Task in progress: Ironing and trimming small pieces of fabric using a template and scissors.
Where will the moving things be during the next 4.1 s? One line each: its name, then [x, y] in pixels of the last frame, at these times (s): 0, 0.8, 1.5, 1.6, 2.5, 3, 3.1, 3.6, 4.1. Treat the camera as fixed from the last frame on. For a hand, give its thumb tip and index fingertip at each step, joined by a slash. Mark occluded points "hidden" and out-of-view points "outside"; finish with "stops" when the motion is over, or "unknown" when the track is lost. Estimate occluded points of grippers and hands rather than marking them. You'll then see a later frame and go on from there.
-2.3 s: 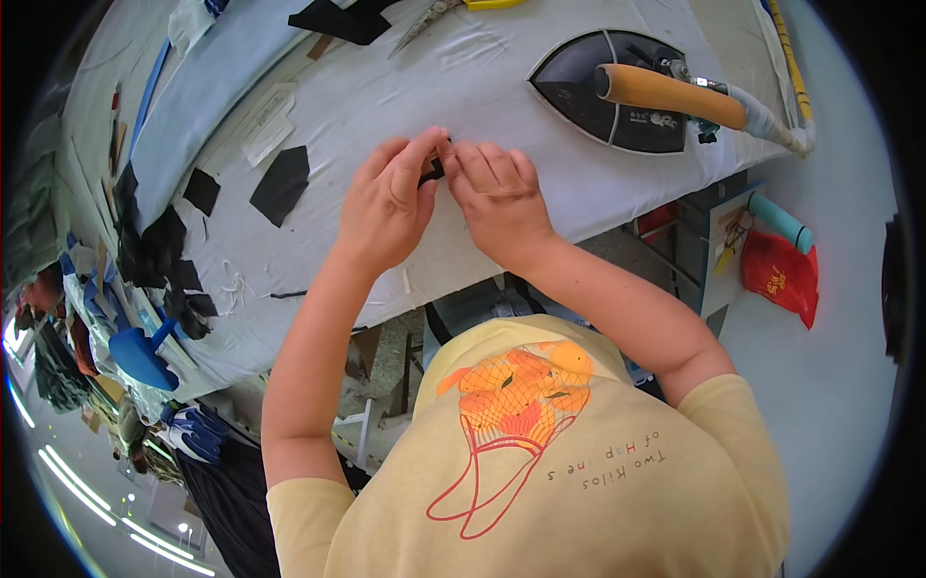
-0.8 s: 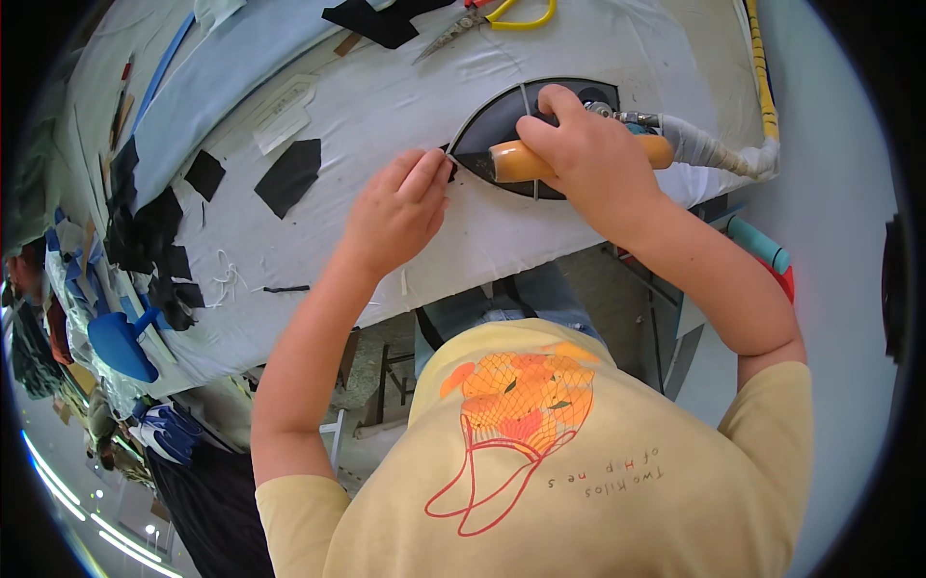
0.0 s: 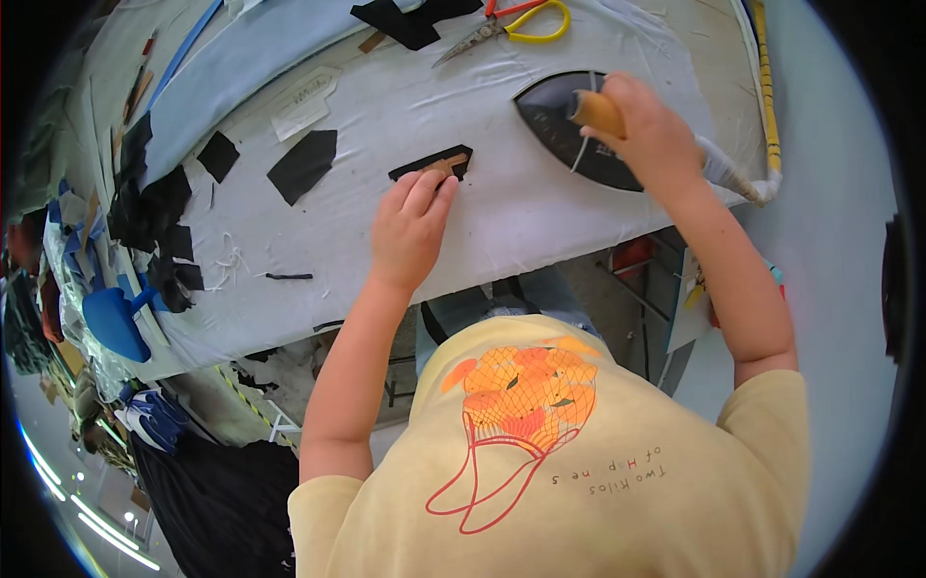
steam iron with wooden handle: [590, 127] [602, 125] [602, 125] [602, 125] [602, 125] [602, 125] [602, 125] [602, 125] [567, 152]
black fabric piece with pointed folded end: [431, 159] [432, 160] [432, 159] [431, 157] [428, 161] [429, 158] [430, 159] [448, 154] [456, 156]
left hand: [441, 205]/[451, 179] [455, 188]/[449, 177] [457, 181]/[452, 175] [457, 180]/[452, 175] [453, 199]/[459, 170] [451, 198]/[460, 161] [448, 199]/[460, 163] [443, 195]/[464, 159] [428, 178]/[457, 157]
right hand: [587, 125]/[602, 90] [488, 185]/[469, 167] [474, 179]/[469, 169] [476, 178]/[469, 164] [470, 167]/[473, 157] [470, 162]/[472, 152] [469, 159]/[471, 148] [498, 136]/[508, 120] [588, 169]/[594, 147]

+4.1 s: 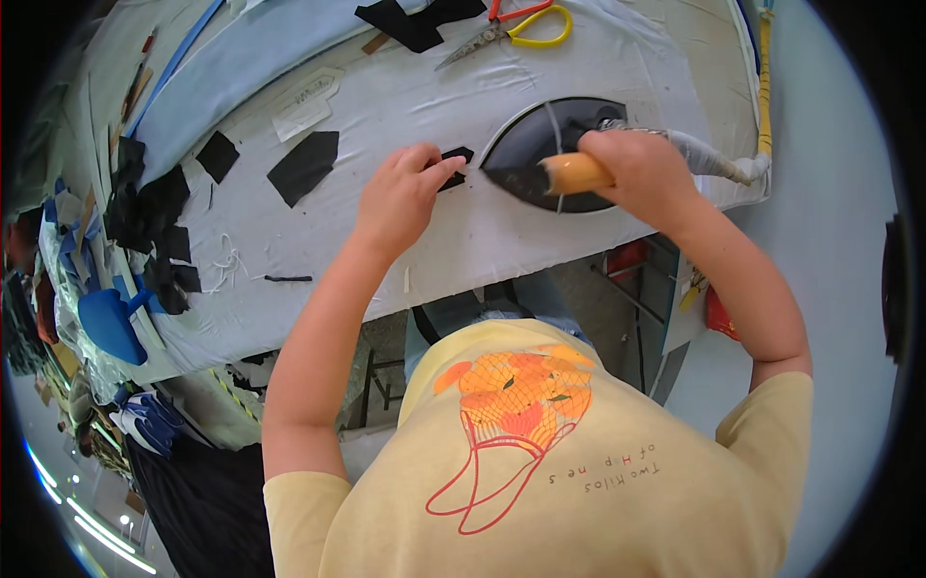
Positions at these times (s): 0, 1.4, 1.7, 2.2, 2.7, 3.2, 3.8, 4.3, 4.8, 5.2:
steam iron with wooden handle: [567, 156] [602, 119] [602, 119] [602, 119] [602, 119] [596, 126] [527, 179] [482, 193] [614, 141] [631, 143]
black fabric piece with pointed folded end: [456, 159] [437, 161] [449, 157] [451, 158] [454, 156] [450, 156] [432, 161] [402, 175] [440, 161] [432, 162]
left hand: [428, 181]/[457, 160] [430, 209]/[455, 177] [431, 193]/[454, 167] [438, 181]/[450, 165] [432, 200]/[458, 175] [430, 202]/[450, 180] [424, 205]/[440, 185] [354, 236]/[366, 221] [433, 201]/[433, 186] [420, 189]/[409, 180]
right hand: [586, 173]/[593, 151] [499, 223]/[490, 190] [492, 208]/[475, 184] [480, 214]/[459, 182] [472, 225]/[462, 197] [611, 140]/[630, 118] [543, 194]/[546, 171] [488, 212]/[481, 200] [620, 142]/[632, 114] [474, 195]/[459, 166]

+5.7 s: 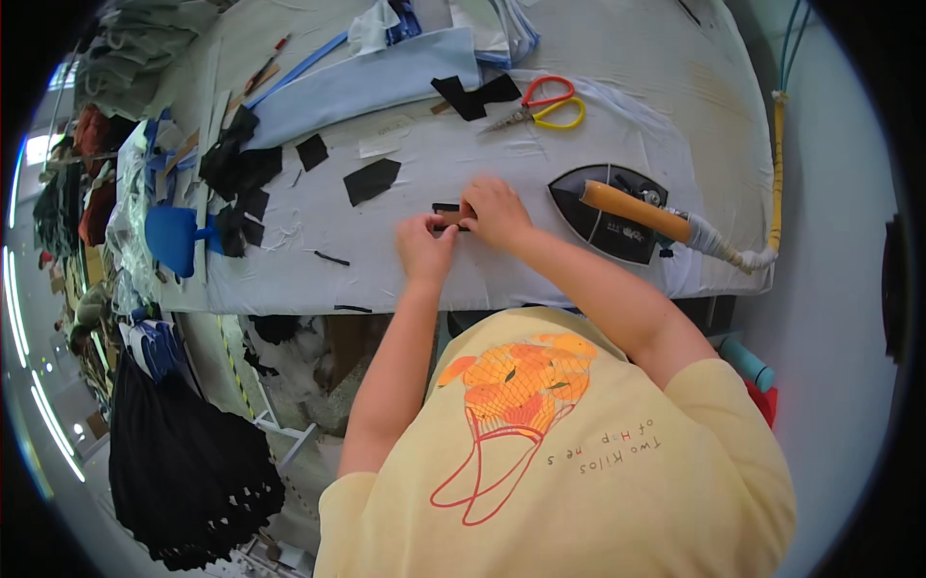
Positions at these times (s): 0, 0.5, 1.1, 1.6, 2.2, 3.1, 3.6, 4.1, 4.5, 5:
black fabric piece with pointed folded end: [446, 210] [456, 229] [374, 267] [325, 278] [331, 253] [419, 233] [440, 240] [454, 219] [470, 219] [464, 221]
brown cardboard template: [453, 218] [446, 222] [394, 247] [348, 245] [338, 235] [326, 223] stops
left hand: [452, 230]/[431, 217] [441, 232]/[419, 212] [370, 270]/[344, 249] [312, 267]/[293, 245] [307, 290]/[298, 289] [404, 219]/[406, 212] [417, 238]/[411, 228] [428, 225]/[417, 204] [460, 237]/[469, 211] [451, 241]/[454, 217]
right hand: [466, 222]/[470, 207] [457, 240]/[470, 231] [388, 255]/[393, 240] [332, 249]/[337, 234] [337, 235]/[343, 233] [430, 228]/[432, 230] [469, 229]/[476, 220] [519, 229]/[519, 217] [503, 244]/[490, 222] [497, 244]/[485, 222]

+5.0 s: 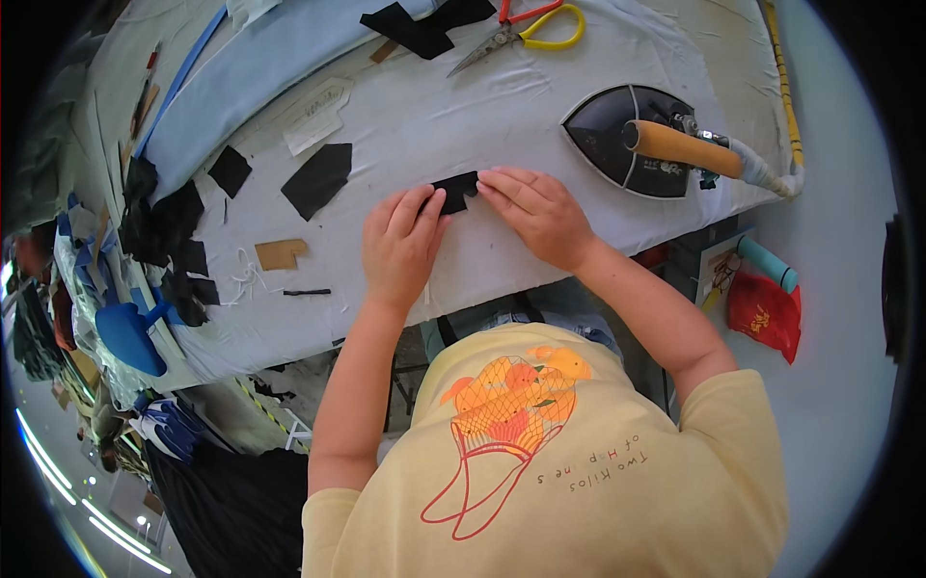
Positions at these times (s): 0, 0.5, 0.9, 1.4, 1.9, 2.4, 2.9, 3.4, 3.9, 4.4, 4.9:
left hand: [443, 220]/[440, 191] [446, 219]/[441, 191] [432, 227]/[439, 211] [434, 218]/[437, 210] [429, 207]/[423, 198] [426, 197]/[418, 193] [424, 195]/[414, 189] [442, 227]/[455, 189] [445, 228]/[458, 193] [447, 225]/[465, 190] [449, 225]/[463, 187]
right hand: [506, 212]/[484, 187] [475, 192]/[480, 181] [484, 197]/[475, 191] [482, 216]/[464, 200] [463, 196]/[468, 189] [461, 185]/[469, 179] [462, 183]/[469, 176] [489, 205]/[478, 190] [503, 221]/[481, 193] [506, 221]/[484, 190] [484, 180]/[495, 173]

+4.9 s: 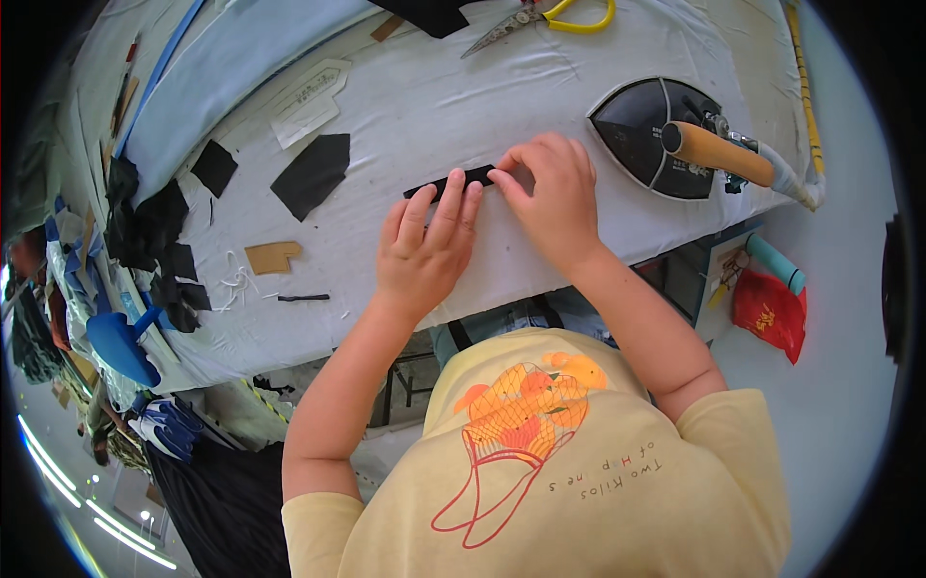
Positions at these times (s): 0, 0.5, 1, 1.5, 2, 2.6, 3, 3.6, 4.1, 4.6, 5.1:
steam iron with wooden handle: [663, 137] [663, 137] [663, 137] [646, 149] [548, 176] [536, 179] [535, 179] [486, 188] [499, 179] [674, 139] [683, 142]
black fabric piece with pointed folded end: [451, 181] [451, 181] [454, 181] [466, 181] [441, 187] [428, 193] [429, 193] hidden hidden [456, 184] [455, 195]
right hand: [499, 175]/[511, 168] [499, 172]/[509, 170] [524, 219]/[502, 187] [675, 166]/[680, 144] [583, 207]/[577, 186] [572, 215]/[558, 184] [570, 209]/[558, 183] [503, 223]/[490, 206] [529, 201]/[511, 183] [684, 139]/[697, 105] [470, 229]/[464, 244]

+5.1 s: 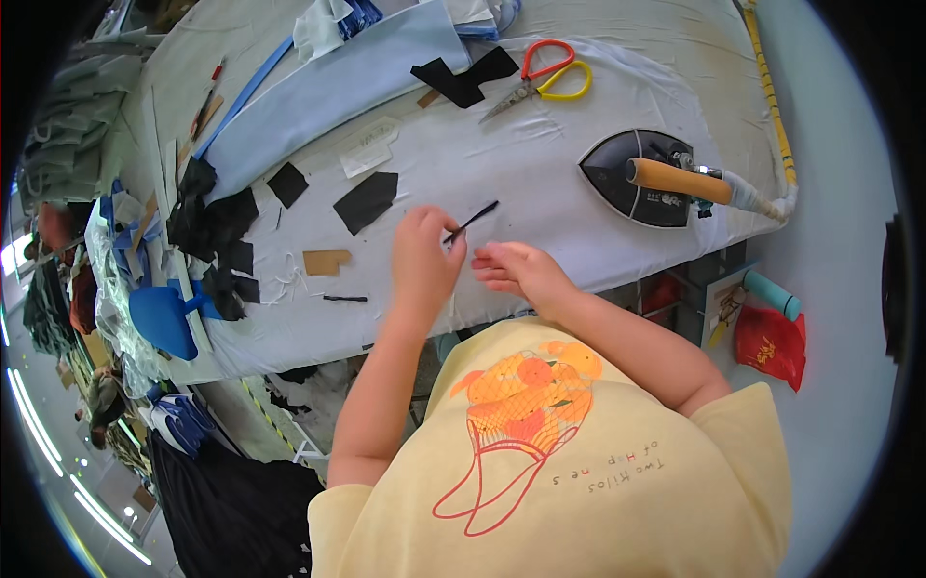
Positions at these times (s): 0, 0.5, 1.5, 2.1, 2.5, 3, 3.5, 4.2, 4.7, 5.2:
black fabric piece with pointed folded end: [470, 221] [483, 271] [431, 114] stops
black notched fabric piece: [447, 82] [447, 82] [447, 82] [443, 70] [444, 225] [447, 228] [462, 217] [455, 210] stops
sheer dark gray interfacing piece: [366, 201] [366, 201] [382, 199] [340, 208] [340, 208] [340, 208] [340, 208] [440, 241] [452, 255] [464, 222]
left hand: [460, 234]/[448, 230] [460, 232]/[461, 233] [359, 208]/[345, 201] [328, 214]/[302, 199] [435, 225]/[428, 194] [433, 235]/[408, 209] [407, 233]/[408, 210] [445, 282]/[433, 278] [418, 249]/[422, 239] [442, 222]/[434, 218]
right hand: [481, 251]/[477, 265] [471, 281]/[456, 286] [462, 143]/[463, 136] [454, 90]/[475, 87] [458, 213]/[456, 204] [479, 222]/[489, 223] [511, 240]/[498, 214] [441, 237]/[420, 242] [472, 262]/[469, 266] [481, 218]/[497, 217]

